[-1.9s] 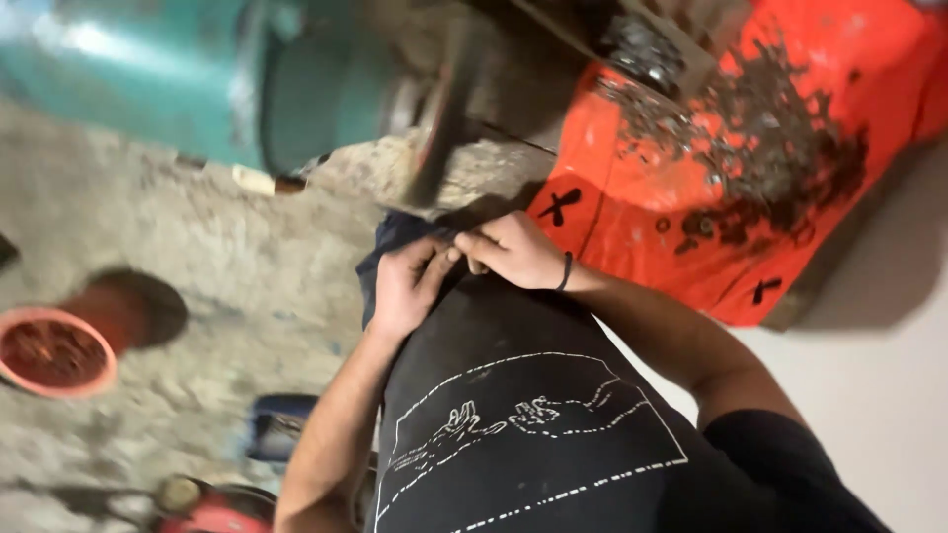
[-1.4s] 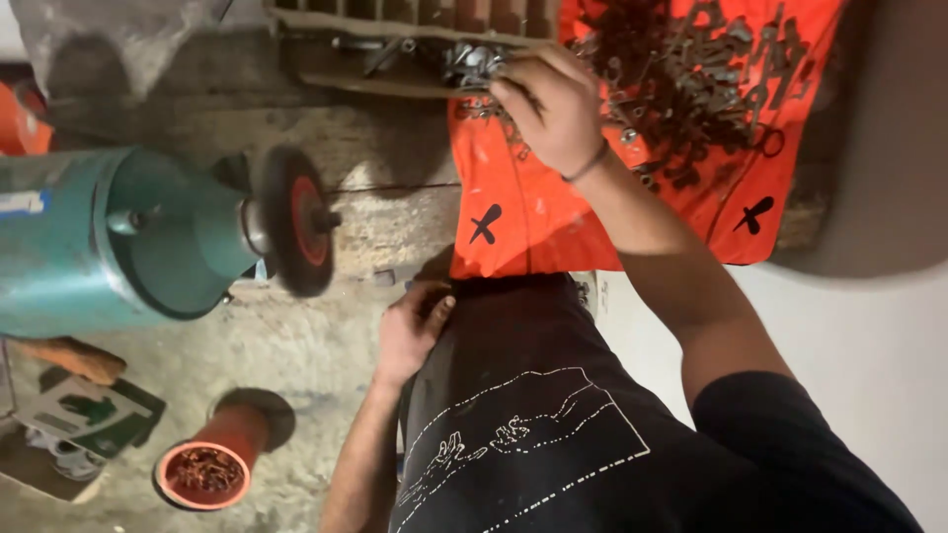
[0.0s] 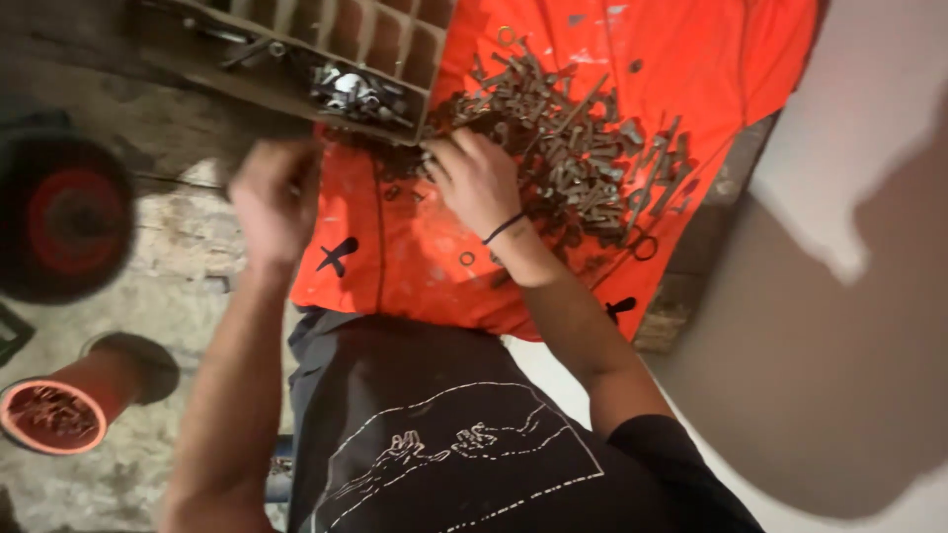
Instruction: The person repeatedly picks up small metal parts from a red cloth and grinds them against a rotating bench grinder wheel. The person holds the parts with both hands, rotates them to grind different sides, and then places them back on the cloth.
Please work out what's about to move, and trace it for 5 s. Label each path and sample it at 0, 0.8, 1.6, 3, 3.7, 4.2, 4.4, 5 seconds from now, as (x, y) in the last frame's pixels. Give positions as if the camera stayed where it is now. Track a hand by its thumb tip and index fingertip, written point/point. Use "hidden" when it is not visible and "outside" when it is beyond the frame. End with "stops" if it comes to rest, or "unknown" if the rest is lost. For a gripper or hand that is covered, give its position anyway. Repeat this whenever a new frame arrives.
steel hex nut: (427, 154) (267, 318) (230, 299) stops
left hand: (313, 162)/(316, 145) (249, 338)/(239, 331) (209, 319)/(202, 313) (209, 314)/(212, 306) (218, 313)/(213, 306) (217, 313)/(219, 303) (215, 313)/(211, 307) (213, 314)/(209, 311)
right hand: (424, 168)/(424, 146) (285, 313)/(282, 300) (261, 288)/(258, 289) (260, 288)/(259, 285) stops

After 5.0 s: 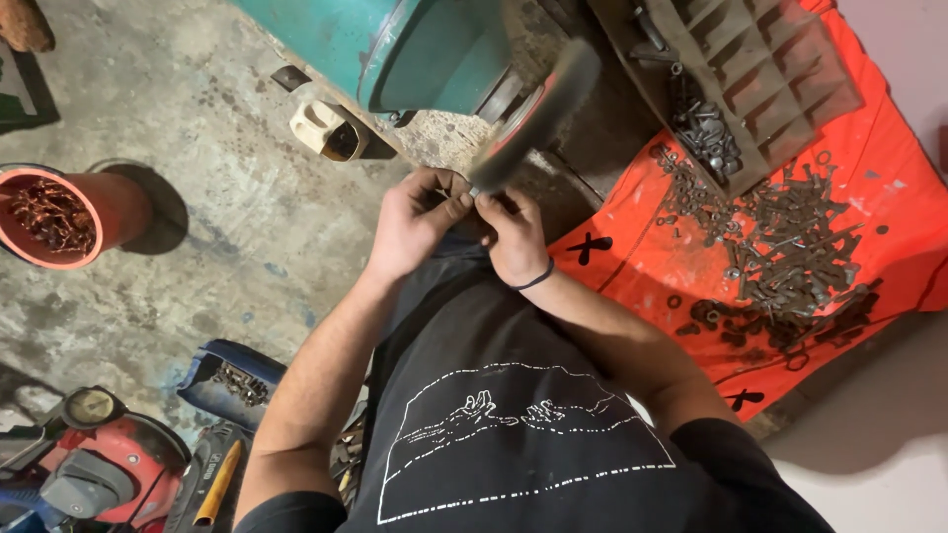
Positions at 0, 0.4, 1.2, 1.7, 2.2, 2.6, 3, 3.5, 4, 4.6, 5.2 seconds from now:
steel hex nut: (474, 192) (473, 192) (471, 198) (472, 195) (468, 202) (472, 197) (476, 197) (481, 200) (486, 209) (478, 190) (472, 196)
left hand: (466, 198)/(461, 193) (465, 201)/(460, 194) (463, 197)/(461, 196) (465, 202)/(462, 195) (461, 212)/(462, 194) (465, 209)/(468, 196) (469, 199)/(468, 201) (473, 204)/(470, 201) (471, 224)/(467, 209) (469, 210)/(460, 188) (464, 197)/(467, 190)
right hand: (484, 196)/(481, 191) (482, 200)/(478, 198) (478, 198)/(474, 201) (485, 199)/(484, 197) (483, 205)/(480, 209) (484, 206)/(480, 201) (490, 200)/(490, 195) (491, 201)/(492, 198) (492, 222)/(487, 215) (482, 201)/(465, 195) (485, 201)/(474, 197)

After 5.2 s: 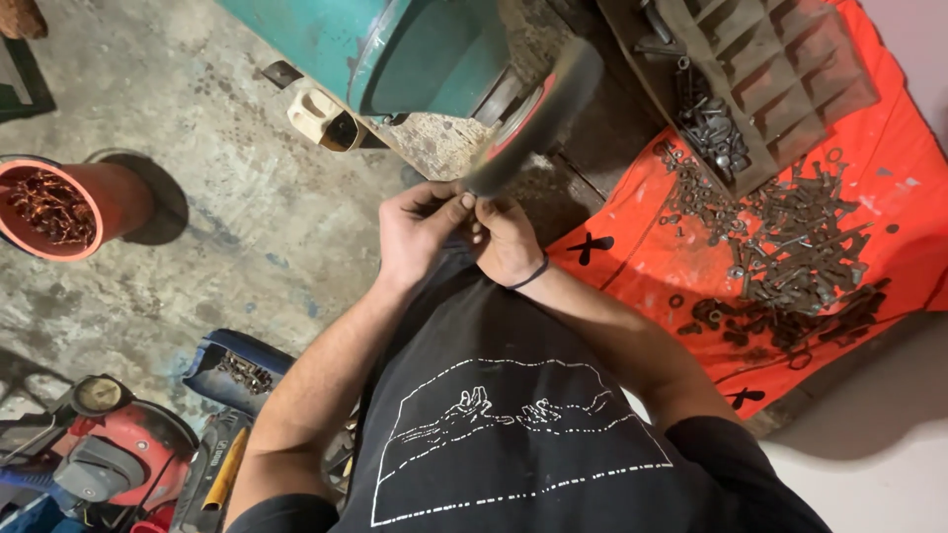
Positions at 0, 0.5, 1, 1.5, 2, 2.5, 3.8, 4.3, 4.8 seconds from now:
steel hex nut: (474, 200) (479, 204) (671, 180) (850, 151) (850, 151) (850, 151) hidden hidden hidden
dark steel bolt: hidden hidden hidden hidden hidden (780, 196) (624, 228) (539, 223) (534, 204)
left hand: (466, 200)/(470, 192) (472, 202)/(471, 198) (539, 276)/(530, 272) (595, 253)/(589, 253) (643, 233)/(611, 242) (637, 251)/(622, 251) (620, 242)/(627, 214) (527, 231)/(528, 217) (526, 210)/(523, 197)
right hand: (488, 202)/(477, 199) (491, 203)/(480, 195) (641, 190)/(655, 181) (776, 226)/(799, 211) (752, 217)/(763, 206) (777, 204)/(782, 202) (642, 230)/(630, 216) (572, 218)/(553, 220) (558, 212)/(550, 211)

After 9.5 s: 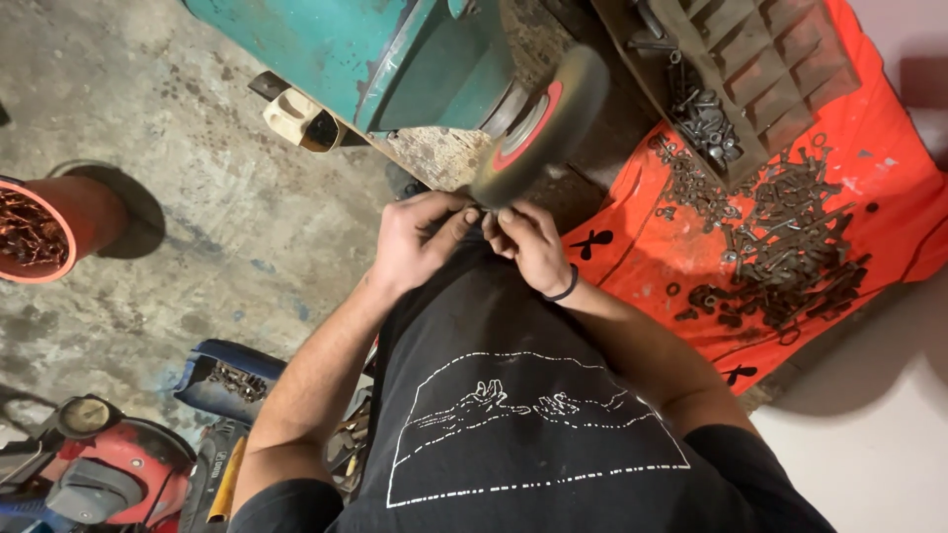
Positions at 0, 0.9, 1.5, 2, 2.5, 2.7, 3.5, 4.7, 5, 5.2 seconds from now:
right hand: (508, 208)/(494, 223) (509, 204)/(501, 225) (507, 205)/(504, 226) (495, 212)/(489, 216) (501, 204)/(496, 209) (497, 204)/(491, 208) (504, 197)/(497, 222) (495, 223)/(497, 205) (499, 206)/(501, 195) (507, 200)/(508, 189)

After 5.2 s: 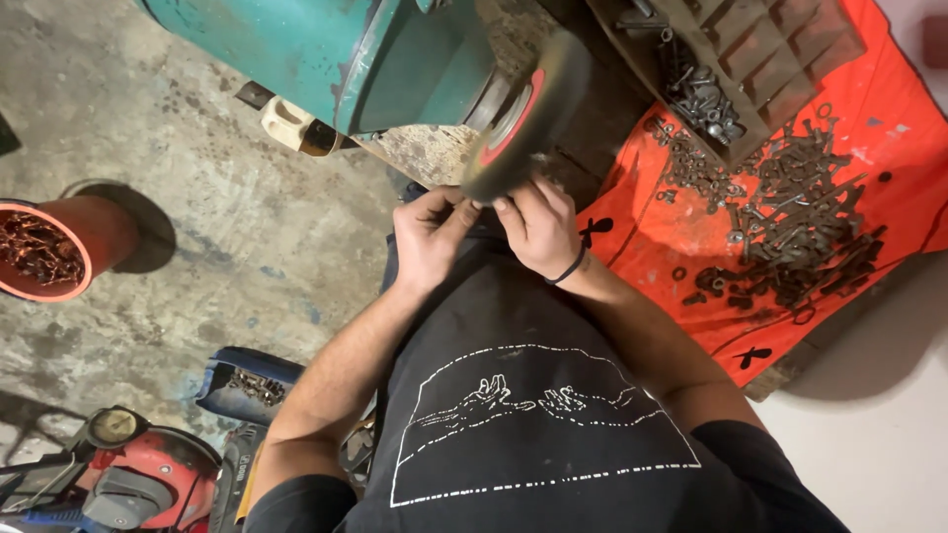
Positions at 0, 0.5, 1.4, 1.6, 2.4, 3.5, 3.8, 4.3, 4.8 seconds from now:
dark steel bolt: (483, 203) (481, 204) (476, 203) (475, 202) (478, 204) (479, 197) (479, 197) (473, 196) (497, 232)
left hand: (474, 203)/(475, 202) (473, 202)/(471, 202) (467, 207)/(469, 203) (465, 202)/(466, 195) (468, 199)/(466, 201) (469, 194)/(471, 191) (470, 198)/(468, 189) (466, 195)/(460, 186) (485, 243)/(487, 223)
right hand: (496, 194)/(496, 182) (494, 194)/(492, 180) (484, 204)/(490, 187) (480, 196)/(483, 183) (490, 195)/(485, 194) (502, 188)/(484, 193) (488, 195)/(470, 199) (477, 194)/(468, 198) (507, 231)/(511, 215)

